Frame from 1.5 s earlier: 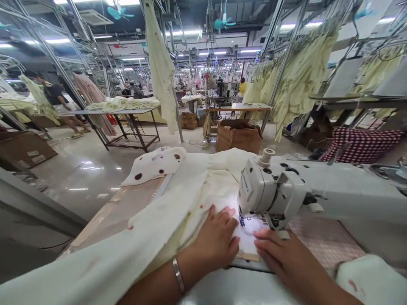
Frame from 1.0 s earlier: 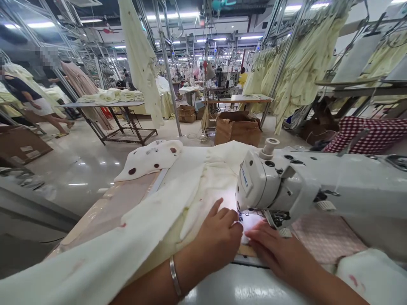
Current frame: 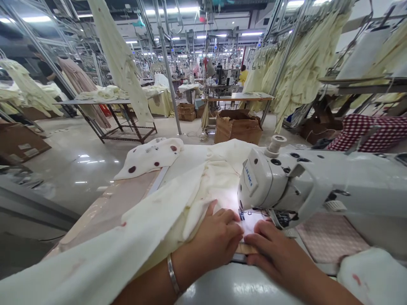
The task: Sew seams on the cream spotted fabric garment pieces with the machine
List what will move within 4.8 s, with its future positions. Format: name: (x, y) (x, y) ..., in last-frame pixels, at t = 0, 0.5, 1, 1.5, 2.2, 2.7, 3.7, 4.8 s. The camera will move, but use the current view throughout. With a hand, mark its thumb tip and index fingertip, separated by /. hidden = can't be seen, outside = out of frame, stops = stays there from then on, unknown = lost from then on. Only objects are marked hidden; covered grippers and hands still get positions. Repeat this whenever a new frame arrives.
cream spotted garment: (162, 216) (162, 216) (160, 217) (161, 216) (155, 229) (157, 230) (111, 240) (24, 278)
left hand: (241, 234)/(243, 238) (242, 236)/(244, 241) (242, 235)/(242, 241) (240, 223)/(238, 227) (249, 261)/(239, 248) (233, 214)/(232, 220) (188, 200)/(192, 195) (88, 265)/(98, 259)
right hand: (248, 256)/(246, 245) (247, 262)/(248, 251) (270, 219)/(263, 228) (260, 223)/(261, 217) (263, 239)/(253, 236) (248, 237)/(239, 230) (256, 241)/(252, 244) outside/(335, 273)

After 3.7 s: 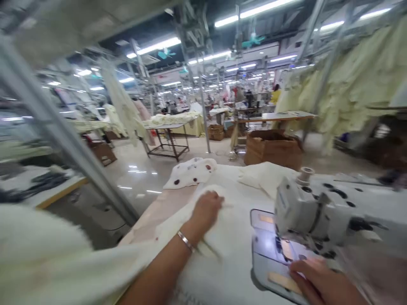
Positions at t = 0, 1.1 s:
cream spotted garment: (169, 233) (135, 239)
left hand: (224, 215)/(227, 212) (163, 243)/(165, 243)
right hand: (296, 273)/(291, 277) outside

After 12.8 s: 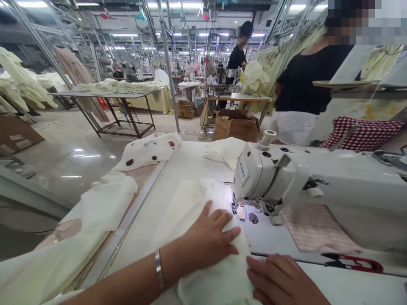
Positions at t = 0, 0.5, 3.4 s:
left hand: (238, 252)/(239, 230) (231, 230)/(228, 218) unknown
right hand: (257, 278)/(249, 269) (248, 256)/(240, 250) unknown

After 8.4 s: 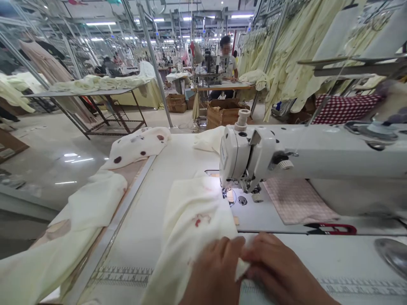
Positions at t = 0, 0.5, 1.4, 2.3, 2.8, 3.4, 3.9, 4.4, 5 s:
cream spotted garment: (194, 233) (193, 237) (191, 205) (189, 188) (177, 207) (176, 293) outside (167, 267) (177, 256)
left hand: (239, 275)/(247, 249) (258, 289)/(243, 245) (231, 258)/(228, 227) (221, 203)/(220, 200) (228, 244)/(224, 228) (213, 216)/(215, 215) unknown

